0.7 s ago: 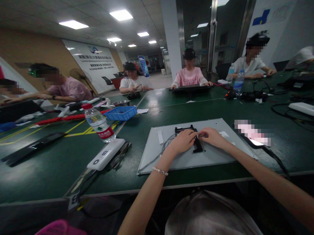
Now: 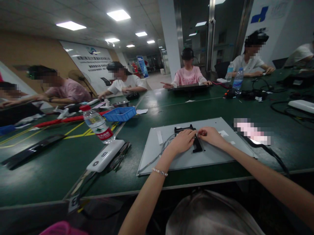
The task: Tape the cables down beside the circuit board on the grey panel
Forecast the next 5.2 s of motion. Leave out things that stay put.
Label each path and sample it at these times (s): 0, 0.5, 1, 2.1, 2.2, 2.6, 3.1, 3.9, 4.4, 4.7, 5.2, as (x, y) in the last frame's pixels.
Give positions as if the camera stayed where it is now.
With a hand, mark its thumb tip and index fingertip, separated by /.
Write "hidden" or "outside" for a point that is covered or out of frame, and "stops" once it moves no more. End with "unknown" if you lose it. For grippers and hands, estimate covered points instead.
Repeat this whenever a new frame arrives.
long white tape strip: (160, 137) (160, 137) (160, 137) (160, 137) (160, 140) (162, 141) (166, 144) (166, 144) stops
left hand: (194, 139)/(198, 132) (194, 140)/(198, 137) (194, 140)/(198, 135) (161, 134)/(160, 126) (160, 136)/(162, 129) (157, 131)/(161, 130) (165, 137)/(168, 135) (166, 140)/(168, 140) (171, 142)/(168, 140) (167, 140)/(168, 140) (166, 140)/(168, 140)
right hand: (199, 136)/(198, 135) (199, 136)/(198, 135) (200, 134)/(198, 134) (202, 134)/(199, 134) (202, 135)/(199, 134) (202, 134)/(199, 134) (196, 139)/(189, 133) (168, 162)/(166, 153) (168, 162)/(166, 153) (169, 161)/(166, 154) (171, 162)/(168, 158)

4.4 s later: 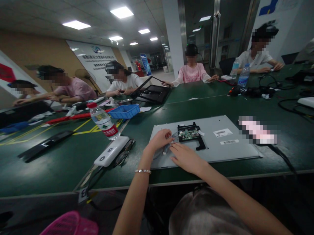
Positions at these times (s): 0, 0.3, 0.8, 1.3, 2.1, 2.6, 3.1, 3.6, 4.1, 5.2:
long white tape strip: (171, 142) (171, 141) (172, 142) (172, 142) (171, 141) (170, 141) (173, 140) (162, 137) stops
left hand: (174, 139)/(172, 137) (170, 137)/(172, 137) (170, 137)/(172, 137) (169, 136)/(171, 135) (166, 131)/(168, 131) (172, 148)/(173, 146) (169, 148)/(171, 148) (159, 145)/(161, 146) (160, 146)/(160, 141) (168, 149)/(167, 141)
right hand: (171, 158)/(169, 149) (172, 157)/(169, 150) (174, 158)/(171, 154) (175, 158)/(172, 155) (177, 158)/(173, 155) (175, 161)/(170, 162) (174, 165)/(170, 165) (174, 164)/(171, 166) (206, 129)/(203, 126) (199, 124)/(196, 122)

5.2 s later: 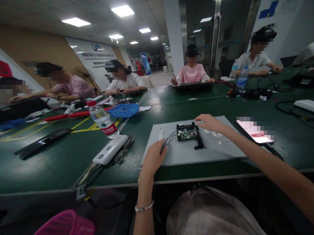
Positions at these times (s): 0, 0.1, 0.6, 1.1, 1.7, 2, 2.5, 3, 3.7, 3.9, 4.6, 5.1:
small white tape piece: hidden hidden (182, 125) (199, 122) hidden hidden hidden (180, 123) (182, 123) (182, 123) (184, 123) hidden
left hand: (166, 148)/(166, 140) (167, 148)/(166, 141) (166, 149)/(167, 141) (167, 148)/(167, 140) (186, 135)/(183, 118) (183, 142)/(180, 122) (182, 141)/(180, 121) (182, 142)/(179, 121) (182, 142)/(180, 122) (182, 142)/(179, 122) (185, 138)/(181, 119) (187, 131)/(188, 121)
right hand: (197, 124)/(195, 122) (191, 124)/(188, 122) (182, 124)/(181, 125) (200, 123)/(200, 124) (198, 125)/(198, 124) (200, 123)/(199, 124) (187, 120)/(186, 121) (184, 125)/(182, 126) (189, 125)/(186, 126) (188, 125)/(186, 126) (208, 129)/(208, 127) (208, 131)/(205, 130)

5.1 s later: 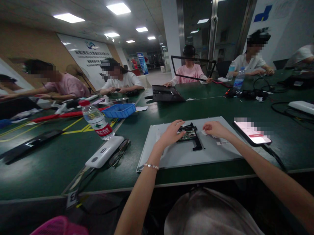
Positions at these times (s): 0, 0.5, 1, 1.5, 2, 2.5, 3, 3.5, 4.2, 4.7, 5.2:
small white tape piece: hidden hidden hidden (188, 123) (188, 122) (199, 124) (199, 124) (196, 124) (178, 125) stops
left hand: (185, 132)/(186, 122) (190, 135)/(192, 127) (187, 132)/(190, 126) (185, 126)/(185, 125) (187, 120)/(187, 122) (197, 123)/(196, 123) (182, 137)/(179, 118) (180, 144)/(178, 121) stops
right hand: (206, 132)/(203, 131) (200, 134)/(198, 134) (200, 133)/(198, 131) (201, 136)/(198, 135) (207, 129)/(207, 132) (208, 128)/(209, 132) (204, 129)/(201, 126) (200, 124)/(199, 126) (181, 125)/(181, 126) stops

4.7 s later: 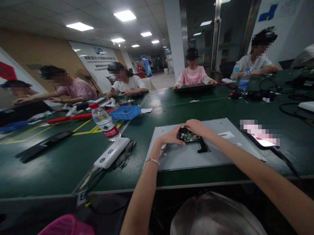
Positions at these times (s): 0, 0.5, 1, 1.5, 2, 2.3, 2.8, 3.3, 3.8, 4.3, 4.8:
short white tape strip: (211, 134) (211, 134) (211, 134) (210, 134) (210, 133) (205, 133) stops
right hand: (186, 127)/(184, 128) (186, 127)/(186, 128) (194, 124)/(191, 123) (212, 134)/(210, 133) (212, 132)/(210, 133) (208, 133)/(206, 132) (205, 136)/(205, 134) (205, 136)/(204, 136) (206, 137)/(204, 137) (207, 133)/(206, 134) (207, 133)/(205, 134)

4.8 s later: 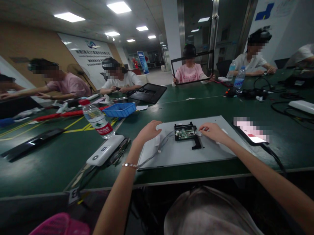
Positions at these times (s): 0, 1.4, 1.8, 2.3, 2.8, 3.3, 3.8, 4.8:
long white tape strip: (158, 140) (164, 138) (166, 140) (166, 140) (165, 140) (166, 141) stops
left hand: (161, 130)/(164, 124) (161, 131)/(163, 128) (164, 137)/(167, 136) (164, 138)/(167, 136) (163, 137)/(169, 133) (168, 139)/(170, 134) (164, 139)/(170, 134) (164, 134)/(164, 131)
right hand: (201, 131)/(199, 132) (169, 159)/(164, 149) (167, 159)/(167, 151) (165, 156)/(165, 149) (165, 157)/(165, 149) (165, 157)/(164, 149) (165, 157)/(165, 151) (179, 151)/(173, 146)

